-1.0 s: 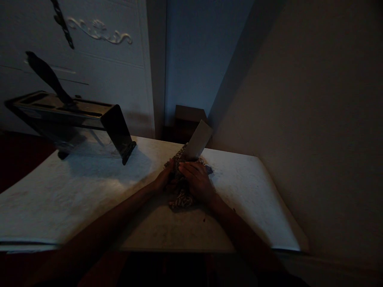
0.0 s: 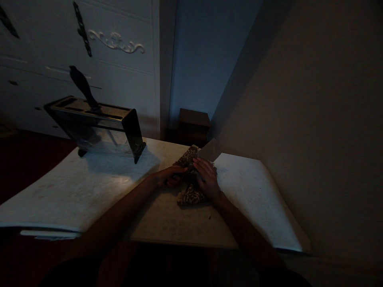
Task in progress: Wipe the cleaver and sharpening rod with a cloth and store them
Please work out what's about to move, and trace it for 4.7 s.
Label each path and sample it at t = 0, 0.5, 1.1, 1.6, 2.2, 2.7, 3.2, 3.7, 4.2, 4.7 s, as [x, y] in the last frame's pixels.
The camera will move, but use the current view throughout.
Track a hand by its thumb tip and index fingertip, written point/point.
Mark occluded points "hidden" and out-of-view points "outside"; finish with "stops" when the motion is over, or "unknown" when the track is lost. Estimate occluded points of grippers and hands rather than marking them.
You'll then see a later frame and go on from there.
steel cleaver with black handle: [203, 155] [196, 167] [196, 164] [195, 156] [191, 147] [190, 150] [188, 147] [186, 144] [191, 142] [195, 141]
brown patterned cloth: [192, 180] [199, 180] [206, 179] [198, 185] [193, 189] [191, 188] [193, 185] [194, 183] [190, 173] [190, 180]
left hand: [188, 169]/[180, 175] [188, 176]/[178, 178] [186, 175]/[179, 176] [187, 171]/[178, 174] [185, 162]/[177, 170] [184, 155]/[185, 172] unknown
right hand: [198, 174]/[193, 163] [209, 165]/[203, 155] [220, 160]/[220, 154] [210, 162]/[208, 158] [196, 175]/[193, 169] [193, 173]/[194, 170] [200, 165]/[202, 168] [201, 164]/[203, 165] [206, 161]/[204, 163] [204, 163]/[200, 165]

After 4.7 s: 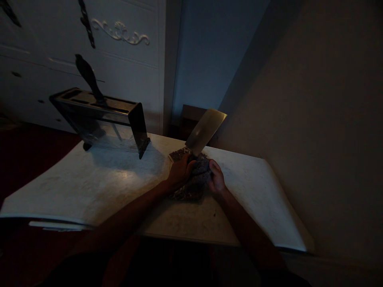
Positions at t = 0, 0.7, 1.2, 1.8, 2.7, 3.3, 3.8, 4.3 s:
steel cleaver with black handle: [201, 137] [206, 144] [209, 147] [217, 149] [214, 147] [220, 151] [224, 156] [225, 158]
brown patterned cloth: [195, 176] [189, 174] [187, 169] [194, 177] [195, 187] [196, 185] [196, 179] [198, 179]
left hand: [194, 160]/[191, 158] [204, 176]/[197, 156] [208, 179]/[202, 157] [194, 163]/[195, 160] [203, 174]/[204, 170] [201, 183]/[200, 184] [194, 179]/[199, 173] [191, 182]/[200, 170]
right hand: [210, 160]/[205, 162] [200, 167]/[199, 163] [202, 162]/[201, 160] [212, 159]/[208, 159] [206, 162]/[204, 162] [213, 160]/[209, 162] [218, 160]/[213, 162] [219, 159]/[214, 162]

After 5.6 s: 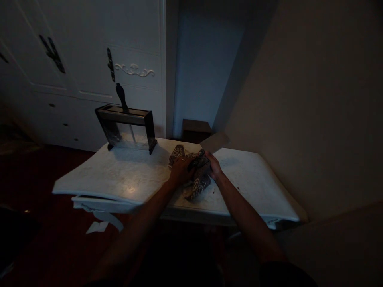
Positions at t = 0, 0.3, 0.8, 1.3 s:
left hand: [193, 168]/[194, 159] [192, 170]/[193, 161] [192, 172]/[190, 165] [187, 171]/[189, 166]
right hand: [206, 152]/[202, 153] [205, 153]/[202, 153] [200, 156]/[198, 158] [199, 157]/[196, 158]

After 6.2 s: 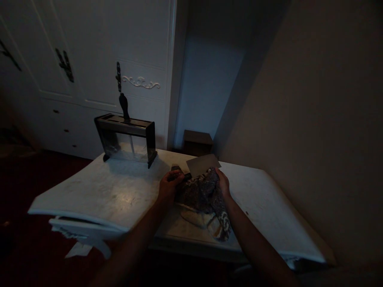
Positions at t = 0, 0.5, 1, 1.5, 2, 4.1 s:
steel cleaver with black handle: [199, 167] [200, 165] [204, 163] [206, 163] [205, 160] [224, 144]
brown patterned cloth: [202, 200] [201, 204] [202, 204] [206, 203] [213, 193] [212, 193]
left hand: [185, 175]/[179, 172] [188, 177]/[183, 174] [194, 182]/[190, 177] [193, 181]/[189, 176] [190, 182]/[184, 175] [207, 111]/[197, 126]
right hand: [215, 168]/[212, 170] [211, 170]/[209, 172] [213, 169]/[212, 171] [217, 168]/[214, 168] [229, 166]/[227, 166] [227, 166]/[225, 168]

